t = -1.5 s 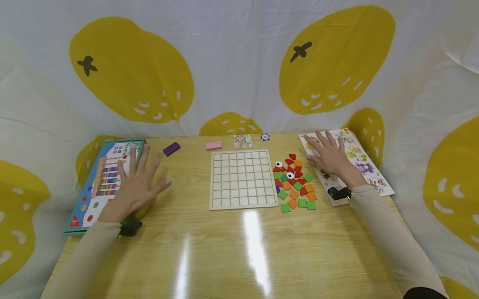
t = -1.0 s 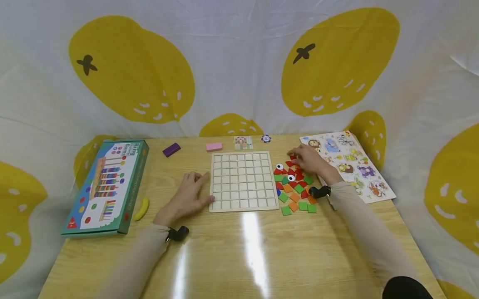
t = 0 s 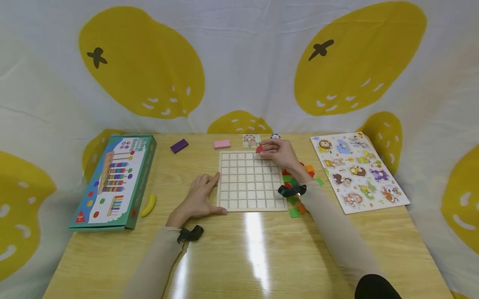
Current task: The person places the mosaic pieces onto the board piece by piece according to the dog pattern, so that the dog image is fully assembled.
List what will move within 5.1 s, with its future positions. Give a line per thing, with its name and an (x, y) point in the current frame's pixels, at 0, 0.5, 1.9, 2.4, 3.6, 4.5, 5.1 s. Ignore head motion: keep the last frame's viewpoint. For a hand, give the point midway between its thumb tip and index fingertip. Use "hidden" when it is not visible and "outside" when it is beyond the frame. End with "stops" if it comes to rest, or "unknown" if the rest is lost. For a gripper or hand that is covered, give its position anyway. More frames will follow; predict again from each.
red quarter-circle tile: (260, 149) (232, 155) stops
orange square tile: hidden hidden (312, 167) (278, 147) (241, 156) stops
right hand: (260, 149) (233, 156) (311, 168) (277, 148) (241, 156) (299, 163) (297, 158)

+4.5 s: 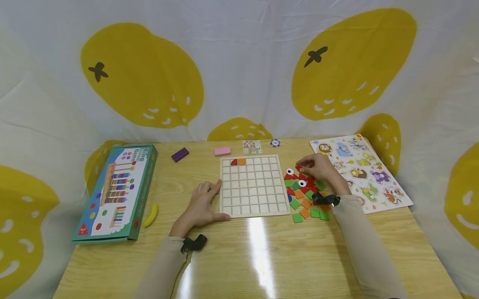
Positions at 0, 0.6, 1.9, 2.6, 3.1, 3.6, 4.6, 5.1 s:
red quarter-circle tile: (299, 168) (300, 160) (249, 161) stops
red quarter-circle tile: (302, 177) (302, 177) (302, 177) (302, 176) (302, 176) (302, 168) (236, 160) (225, 169)
right hand: (299, 167) (297, 162) (248, 162) (277, 158) (301, 175) (301, 168) (236, 160) (225, 170)

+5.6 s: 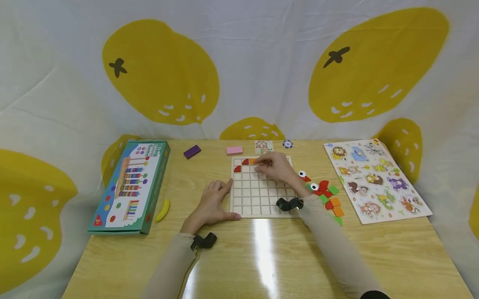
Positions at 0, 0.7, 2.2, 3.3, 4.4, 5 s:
green square tile: (302, 185) (302, 185) (238, 176) stops
red quarter-circle tile: (300, 178) (300, 178) (300, 178) (300, 174) (242, 181) (236, 184)
right hand: (255, 167) (300, 186) (238, 177) (299, 177) (240, 181) (236, 184)

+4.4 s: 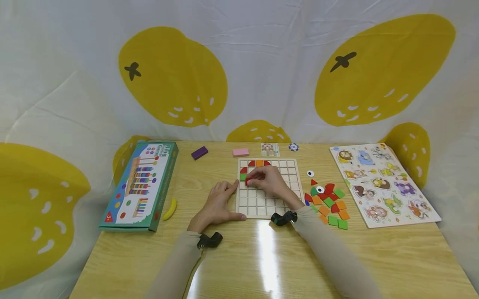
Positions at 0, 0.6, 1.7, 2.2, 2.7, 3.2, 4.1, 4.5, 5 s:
white eye tile: (311, 174) (311, 174) (310, 174) (292, 164) (260, 165) (251, 169) stops
right hand: (247, 182) (242, 185) (308, 174) (290, 164) (259, 166) (250, 169) (261, 169) (308, 178) (320, 186)

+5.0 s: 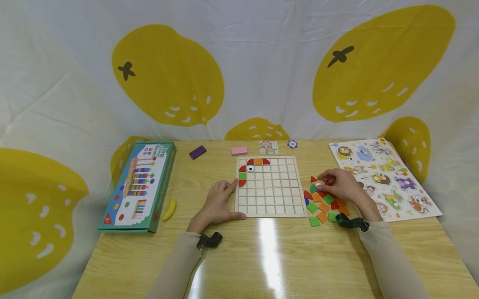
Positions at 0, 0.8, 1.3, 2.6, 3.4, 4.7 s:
white eye tile: (320, 184) (293, 160) (266, 167) stops
red triangle tile: (313, 179) (313, 179) (313, 179) (313, 179) (313, 180) (261, 162)
right hand: (319, 184) (292, 160) (268, 166) (267, 169) (311, 177) (261, 161)

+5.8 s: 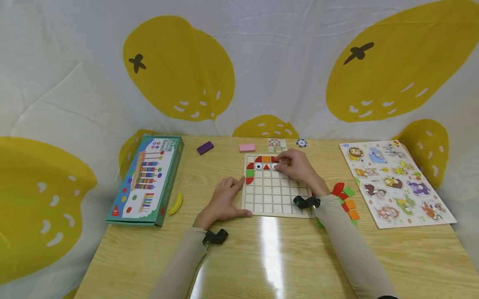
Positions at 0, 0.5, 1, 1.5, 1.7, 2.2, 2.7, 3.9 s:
red mosaic tile: (340, 186) (340, 186) (340, 186) (340, 186) (340, 188) (287, 169) (276, 174) (276, 175)
right hand: (275, 165) (283, 164) (338, 182) (340, 188) (338, 185) (288, 171) (276, 175) (324, 189)

